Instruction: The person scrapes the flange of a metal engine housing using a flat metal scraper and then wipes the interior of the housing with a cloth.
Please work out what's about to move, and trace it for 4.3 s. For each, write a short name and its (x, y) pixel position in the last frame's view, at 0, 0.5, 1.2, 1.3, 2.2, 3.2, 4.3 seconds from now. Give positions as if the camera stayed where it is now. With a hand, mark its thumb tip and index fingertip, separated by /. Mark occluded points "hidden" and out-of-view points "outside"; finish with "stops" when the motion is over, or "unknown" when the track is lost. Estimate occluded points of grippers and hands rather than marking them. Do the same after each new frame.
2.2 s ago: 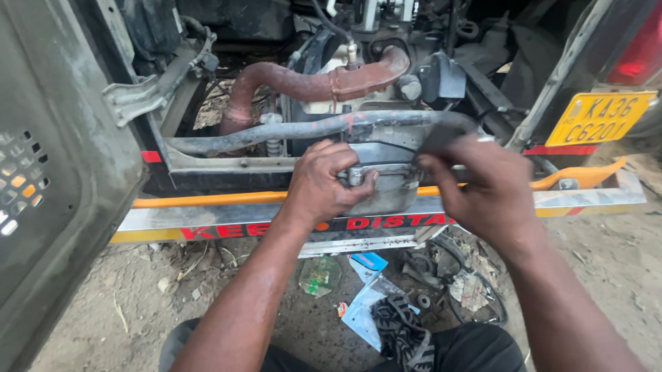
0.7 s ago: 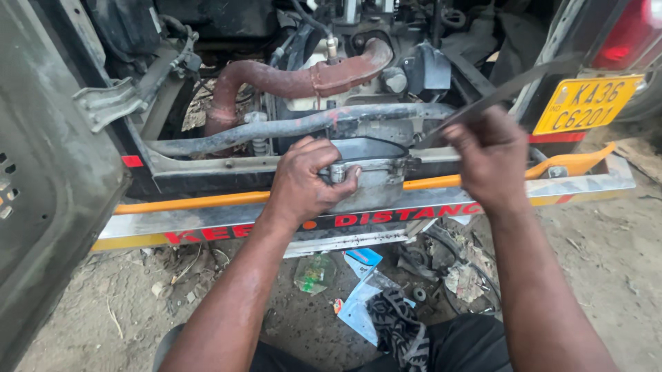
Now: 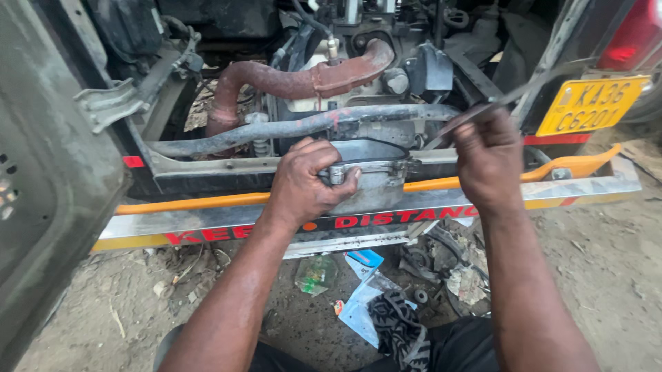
flat metal scraper blade: (499, 103) (462, 104) (480, 106) (423, 114) (417, 117) (497, 176) (421, 199)
left hand: (355, 173)/(331, 173) (357, 174)/(334, 171) (362, 174)/(337, 171) (361, 173)/(336, 173) (362, 172)/(338, 173) (362, 171)/(339, 171) (399, 182)/(408, 151)
right hand: (442, 134)/(443, 129) (439, 132)/(439, 132) (430, 135)/(433, 134) (421, 142)/(428, 138) (417, 145)/(424, 136) (477, 184)/(464, 182) (411, 201)/(420, 181)

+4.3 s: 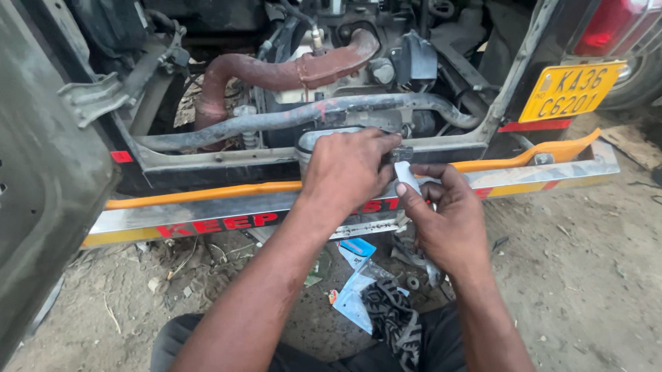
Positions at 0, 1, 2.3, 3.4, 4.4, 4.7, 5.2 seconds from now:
flat metal scraper blade: (411, 186) (409, 173) (406, 173) (433, 217) (396, 186) (389, 213) (387, 218)
left hand: (388, 170)/(396, 139) (392, 167)/(402, 137) (392, 168)/(401, 141) (397, 168)/(405, 139) (378, 174)/(409, 140) (375, 165)/(412, 139) (379, 165)/(412, 141)
right hand: (401, 188)/(409, 168) (401, 180)/(410, 165) (401, 179)/(407, 166) (422, 168)/(420, 186) (392, 185)/(404, 172) (392, 177)/(405, 166) (394, 176)/(409, 169)

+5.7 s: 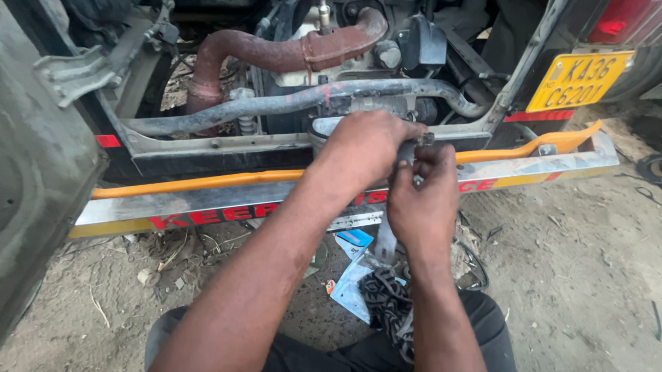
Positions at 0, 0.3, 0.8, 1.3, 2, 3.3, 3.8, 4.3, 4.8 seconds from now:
grey metal engine housing: (357, 144) (358, 143) (357, 141) (357, 143) (363, 146) (385, 157) (382, 151) (380, 150) (376, 151)
flat metal scraper blade: (392, 207) (407, 213) (418, 206) (407, 199) (432, 332) (491, 163) (490, 169) (493, 172) (497, 164)
left hand: (393, 145)/(422, 128) (395, 143)/(425, 129) (388, 152)/(421, 130) (389, 152)/(423, 131) (390, 148)/(421, 129) (407, 157)/(426, 132) (411, 163)/(426, 135) (407, 162)/(423, 134) (404, 163)/(421, 136)
right hand: (407, 161)/(419, 154) (406, 160)/(417, 154) (410, 158)/(421, 156) (415, 160)/(427, 164) (453, 322)/(444, 310) (449, 148)/(450, 142) (444, 150)/(442, 145) (441, 156)/(453, 148) (444, 150)/(449, 146)

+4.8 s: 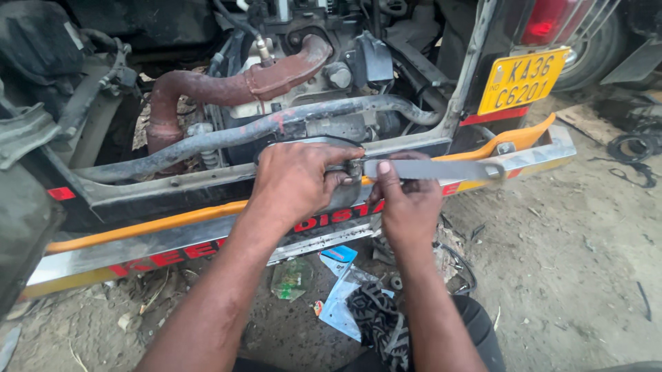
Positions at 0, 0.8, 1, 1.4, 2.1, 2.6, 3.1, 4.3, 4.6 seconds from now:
grey metal engine housing: (319, 173) (312, 172) (312, 170) (311, 170) (309, 172) (307, 173) (304, 171) (304, 172) (305, 166)
flat metal scraper blade: (434, 169) (420, 134) (401, 116) (403, 111) (416, 127) (409, 140) (402, 152) (433, 135) (414, 144)
left hand: (347, 180)/(359, 153) (343, 180)/(354, 151) (345, 180)/(356, 149) (346, 178)/(353, 148) (341, 179)/(348, 150) (338, 201)/(339, 163) (344, 192)/(337, 159) stops
right hand: (384, 163)/(390, 158) (373, 152)/(379, 150) (368, 150)/(376, 152) (374, 147)/(384, 145) (391, 137)/(386, 149) (421, 333)/(429, 335) (381, 162)/(378, 161) (387, 155)/(385, 157) (383, 166)/(382, 165)

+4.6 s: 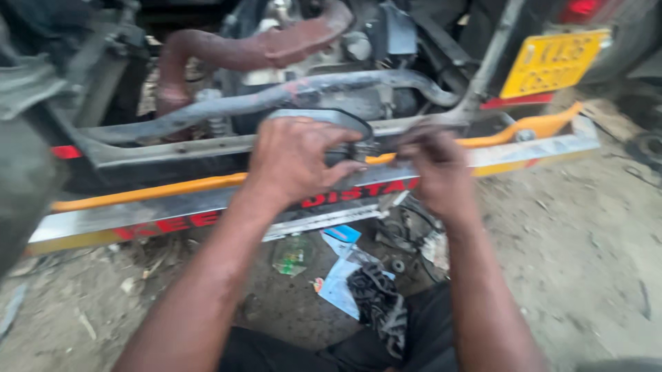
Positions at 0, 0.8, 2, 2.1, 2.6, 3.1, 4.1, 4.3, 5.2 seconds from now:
flat metal scraper blade: (440, 129) (458, 121) (433, 117) (473, 117) (435, 168) (427, 164) (466, 183) (474, 186) (418, 134)
black patterned cloth: (378, 305) (378, 305) (378, 305) (378, 305) (378, 305) (378, 305) (382, 297) (406, 253) (376, 190)
left hand: (361, 171)/(357, 136) (367, 174)/(361, 141) (370, 174)/(366, 139) (359, 177)/(363, 141) (354, 173)/(361, 138) (345, 172)/(369, 143) (355, 172)/(365, 125) (350, 169)/(361, 127) (327, 178)/(359, 133)
right hand: (404, 150)/(404, 149) (419, 136)/(417, 135) (400, 151)/(397, 149) (415, 142)/(414, 139) (389, 161)/(394, 162) (368, 173)/(367, 164) (393, 288)/(395, 284) (446, 199)/(439, 199) (381, 154)/(375, 141)

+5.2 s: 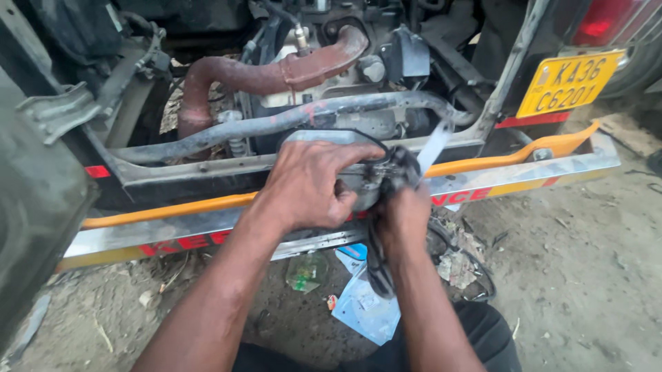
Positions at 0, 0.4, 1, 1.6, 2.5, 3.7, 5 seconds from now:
grey metal engine housing: (340, 167) (337, 165) (335, 165) (339, 163) (337, 166) (340, 166) (375, 155)
flat metal scraper blade: (431, 151) (410, 211) (406, 306) (394, 218) (381, 199) (382, 200) (417, 177)
black patterned cloth: (391, 207) (365, 242) (346, 314) stops
left hand: (343, 196)/(375, 152) (356, 188)/(372, 153) (359, 186)/(370, 157) (359, 183)/(372, 154) (365, 197)/(369, 158) (366, 194)/(371, 155) (353, 177)/(369, 148)
right hand: (395, 171)/(388, 158) (380, 231)/(374, 231) (426, 310)/(423, 296) (406, 236)/(406, 197) (381, 215)/(385, 206) (381, 205)/(384, 187) (415, 182)/(425, 159)

